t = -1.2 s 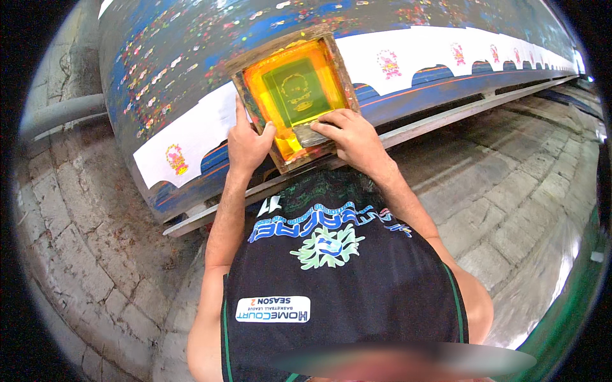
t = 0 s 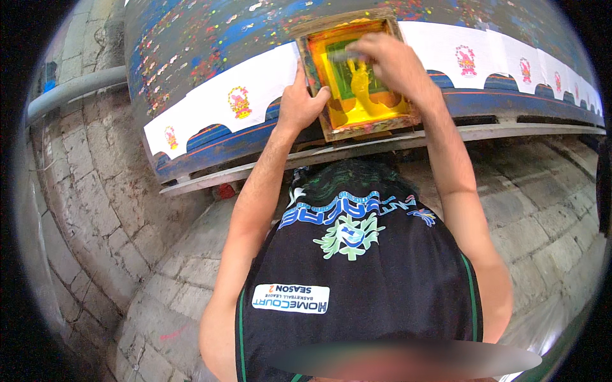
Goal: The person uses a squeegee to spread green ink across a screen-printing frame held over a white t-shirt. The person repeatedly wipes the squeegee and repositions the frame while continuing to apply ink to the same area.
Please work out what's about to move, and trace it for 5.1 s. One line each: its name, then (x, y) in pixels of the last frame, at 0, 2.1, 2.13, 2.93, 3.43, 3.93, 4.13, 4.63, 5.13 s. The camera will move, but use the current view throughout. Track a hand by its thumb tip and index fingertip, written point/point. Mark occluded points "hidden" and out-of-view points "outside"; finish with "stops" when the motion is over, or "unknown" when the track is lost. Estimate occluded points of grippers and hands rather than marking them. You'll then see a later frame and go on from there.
wooden screen-printing frame: (358, 74) (401, 63) (401, 62) (400, 63) (415, 63) (419, 64) (420, 65) (439, 56) (441, 60)
small squeegee: (350, 55) (417, 97) (417, 97) (391, 36) (426, 73) (436, 85) (436, 99) (456, 95) (457, 92)
left hand: (328, 88)/(303, 56) (375, 78)/(346, 40) (374, 77)/(346, 38) (370, 75)/(348, 38) (390, 75)/(357, 41) (399, 75)/(364, 41) (397, 77)/(363, 43) (409, 74)/(380, 34) (413, 73)/(389, 32)
right hand: (375, 61)/(354, 47) (436, 107)/(423, 91) (434, 108)/(421, 91) (407, 37)/(391, 29) (445, 76)/(427, 63) (457, 93)/(440, 78) (455, 109)/(441, 94) (470, 104)/(460, 90) (469, 104)/(463, 87)

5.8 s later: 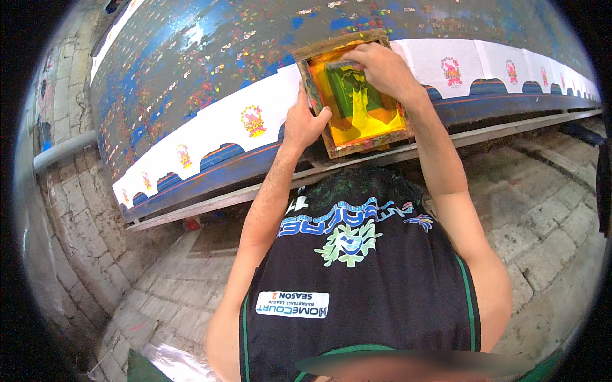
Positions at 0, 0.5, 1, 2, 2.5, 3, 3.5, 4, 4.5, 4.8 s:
wooden screen-printing frame: (354, 91) (359, 90) (366, 92) (392, 81) (381, 83) (390, 82) (406, 81) (401, 82) (421, 69) (433, 70)
small squeegee: (345, 64) (366, 110) (374, 105) (405, 115) (398, 120) (400, 106) (398, 58) (414, 114) (433, 104) (445, 106)
left hand: (327, 108)/(302, 74) (335, 107)/(309, 76) (344, 108)/(314, 75) (367, 99)/(339, 61) (357, 102)/(334, 68) (368, 100)/(339, 65) (382, 95)/(353, 62) (377, 97)/(346, 64) (395, 84)/(369, 42) (406, 84)/(384, 48)
right hand: (362, 64)/(347, 55) (386, 111)/(369, 104) (393, 107)/(377, 97) (420, 125)/(407, 110) (416, 123)/(400, 115) (416, 109)/(402, 98) (420, 60)/(401, 49) (427, 121)/(415, 109) (448, 112)/(435, 98) (456, 113)/(446, 100)

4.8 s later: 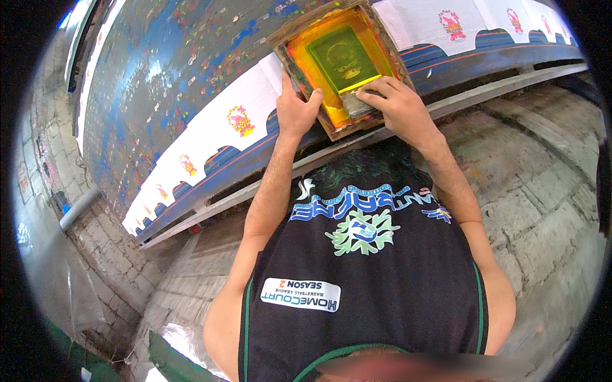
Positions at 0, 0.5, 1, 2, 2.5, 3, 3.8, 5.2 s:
wooden screen-printing frame: (341, 63) (330, 68) (350, 67) (348, 69) (393, 43) (367, 53) (400, 45) (411, 26)
small squeegee: (361, 100) (333, 76) (368, 101) (364, 101) (413, 78) (386, 81) (396, 34) (433, 64)
left hand: (318, 88)/(285, 60) (308, 93)/(282, 66) (328, 91)/(290, 66) (328, 92)/(291, 68) (369, 68)/(331, 36) (345, 76)/(317, 47) (375, 63)/(344, 34) (386, 47)/(352, 14)
right hand: (378, 103)/(360, 93) (347, 76)/(331, 71) (385, 101)/(367, 96) (383, 104)/(365, 97) (428, 85)/(412, 74) (405, 82)/(386, 78) (417, 33)/(394, 27) (449, 71)/(432, 56)

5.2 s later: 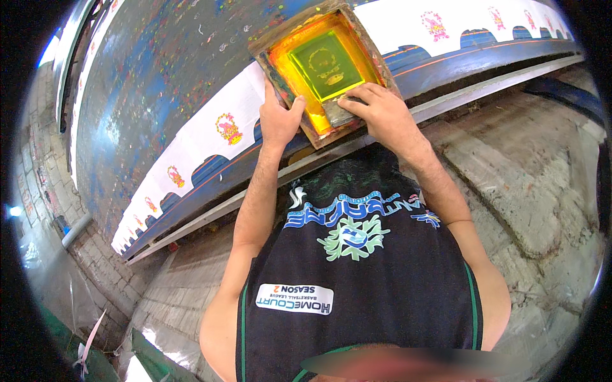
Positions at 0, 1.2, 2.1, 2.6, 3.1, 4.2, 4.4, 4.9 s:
wooden screen-printing frame: (323, 71) (338, 73) (330, 69) (345, 62) (340, 65) (353, 65) (352, 68) (355, 53)
small squeegee: (343, 109) (331, 58) (347, 106) (365, 102) (334, 53) (371, 85) (375, 99) (381, 88)
left hand: (301, 96)/(269, 68) (315, 98)/(280, 74) (306, 100)/(268, 71) (321, 88)/(286, 57) (314, 91)/(286, 60) (336, 91)/(295, 63) (334, 95)/(294, 67) (337, 80)/(294, 45)
right hand: (362, 111)/(342, 101) (350, 56)/(328, 52) (370, 112)/(350, 101) (386, 110)/(366, 95) (355, 52)/(333, 45) (398, 87)/(372, 77) (398, 104)/(376, 92) (405, 96)/(379, 80)

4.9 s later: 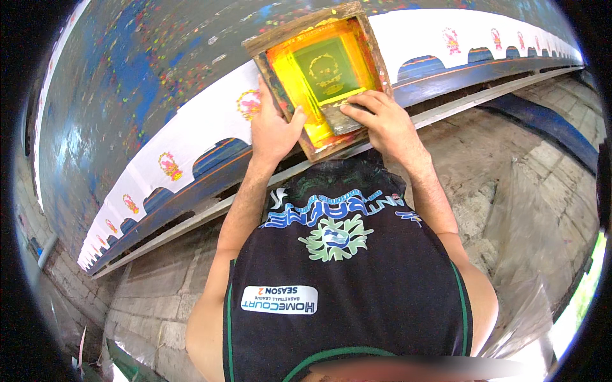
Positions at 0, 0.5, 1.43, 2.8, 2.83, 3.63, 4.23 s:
wooden screen-printing frame: (321, 78) (339, 74) (325, 86) (429, 45) (434, 44) (436, 50) (426, 52)
small squeegee: (344, 115) (359, 117) (344, 113) (446, 80) (450, 80) (442, 32) (445, 88)
left hand: (300, 106)/(258, 68) (309, 101)/(276, 65) (301, 111)/(261, 78) (403, 65)/(369, 26) (408, 63)/(376, 24) (418, 63)/(392, 23) (409, 58)/(376, 36)
right hand: (368, 122)/(344, 107) (380, 125)/(366, 111) (369, 108)/(343, 102) (457, 90)/(447, 75) (460, 91)/(450, 76) (454, 40)/(442, 25) (456, 87)/(446, 79)

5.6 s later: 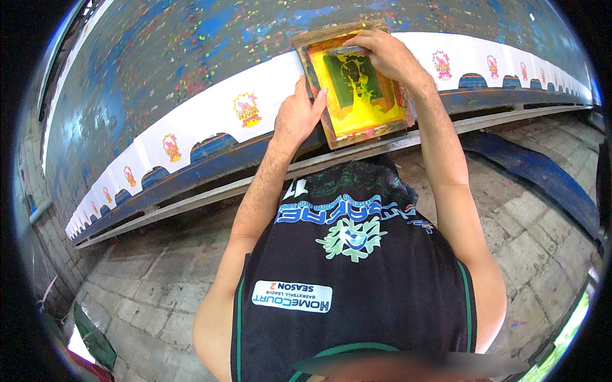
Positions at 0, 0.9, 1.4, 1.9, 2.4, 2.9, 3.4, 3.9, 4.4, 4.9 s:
wooden screen-printing frame: (355, 81) outside outside (152, 88) (101, 239) (75, 274) (55, 237) (64, 226) (72, 231) (134, 135)
small squeegee: (347, 51) (300, 22) outside (137, 140) (105, 259) (69, 269) (55, 242) (63, 229) (79, 246) (140, 152)
left hand: (323, 92)/(299, 76) (249, 26)/(221, 4) outside (129, 114)/(120, 92) (98, 243)/(91, 229) (75, 275)/(69, 264) (55, 239)/(53, 230) (64, 229)/(61, 219) (75, 236)/(66, 221) (134, 152)/(121, 134)
right hand: (366, 52)/(347, 43) (308, 35)/(288, 22) (403, 14)/outside (148, 137)/(134, 136) (103, 257)/(103, 256) (70, 271)/(68, 267) (55, 243)/(54, 240) (63, 230)/(62, 227) (82, 249)/(77, 244) (149, 162)/(139, 155)

